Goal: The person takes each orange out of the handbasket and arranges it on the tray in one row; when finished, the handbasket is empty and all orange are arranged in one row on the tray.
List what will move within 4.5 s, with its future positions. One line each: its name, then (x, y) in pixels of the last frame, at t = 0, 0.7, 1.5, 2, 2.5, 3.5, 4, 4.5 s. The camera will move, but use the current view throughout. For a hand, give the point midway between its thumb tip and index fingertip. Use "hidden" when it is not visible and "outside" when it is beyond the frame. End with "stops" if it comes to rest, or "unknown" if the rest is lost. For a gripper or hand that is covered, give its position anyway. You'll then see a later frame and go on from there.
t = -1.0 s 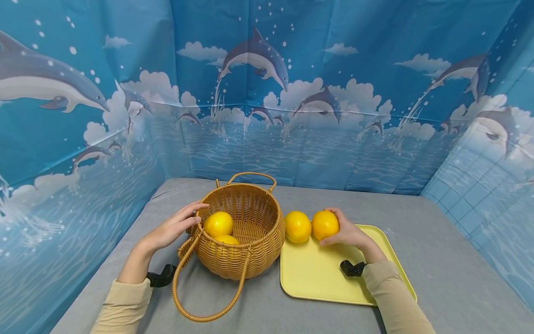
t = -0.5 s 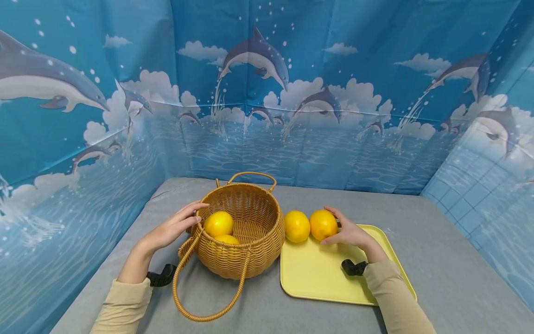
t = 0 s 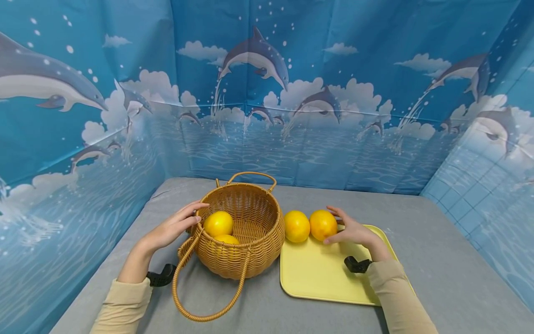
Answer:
right hand: (334, 222) (321, 192) (256, 202) (240, 220) (239, 228) (238, 237) stops

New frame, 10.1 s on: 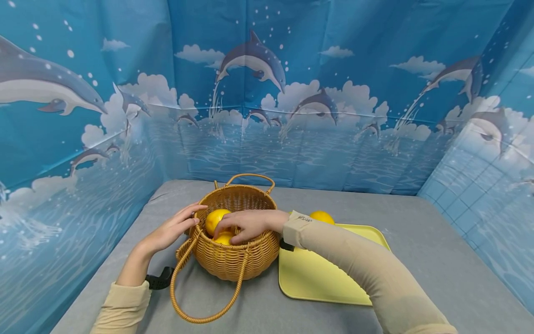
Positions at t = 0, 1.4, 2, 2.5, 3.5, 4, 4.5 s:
orange: (224, 239) (232, 237) (234, 237) (235, 236) (276, 193) (331, 196) (357, 208)
right hand: (232, 239) (237, 240) (239, 243) (240, 241) (289, 194) (344, 196) (369, 203)

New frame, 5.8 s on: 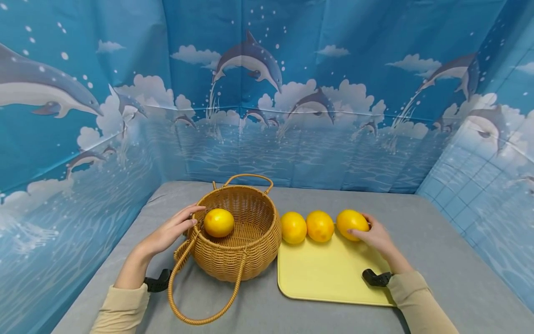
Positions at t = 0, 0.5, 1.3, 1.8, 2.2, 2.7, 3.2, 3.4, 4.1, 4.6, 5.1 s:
right hand: (362, 221) (360, 220) (357, 225) (357, 225) (358, 225) (360, 225) (364, 220) (362, 215) (299, 196) (256, 190) (232, 197)

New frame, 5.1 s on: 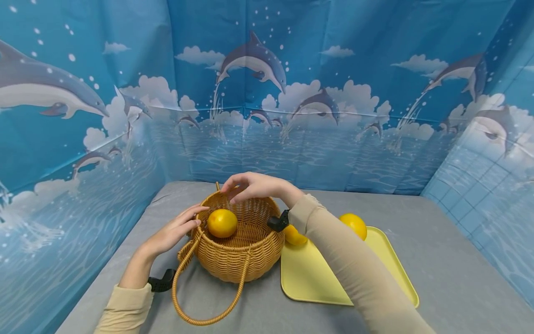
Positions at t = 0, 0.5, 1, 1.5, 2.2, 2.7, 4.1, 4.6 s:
orange: (222, 224) (222, 224) (221, 224) (224, 227) (234, 234) (235, 235) (234, 232) (230, 228)
right hand: (235, 198) (229, 208) (227, 214) (229, 220) (237, 231) (239, 235) (240, 230) (238, 227)

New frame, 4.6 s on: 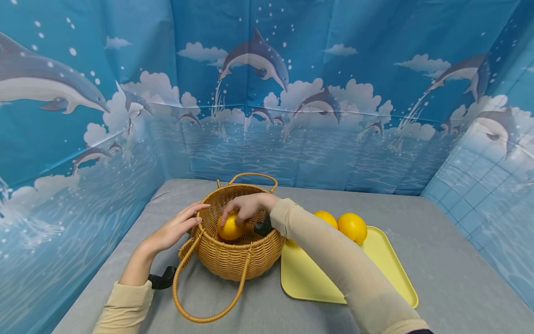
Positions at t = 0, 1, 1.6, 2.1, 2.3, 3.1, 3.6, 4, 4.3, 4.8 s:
orange: (231, 226) (231, 223) (234, 225) (229, 222) (230, 214) (264, 193) (320, 199) (361, 209) (379, 214) (386, 220)
right hand: (239, 225) (237, 223) (239, 223) (233, 219) (235, 211) (273, 191) (334, 197) (377, 208) (395, 214) (401, 219)

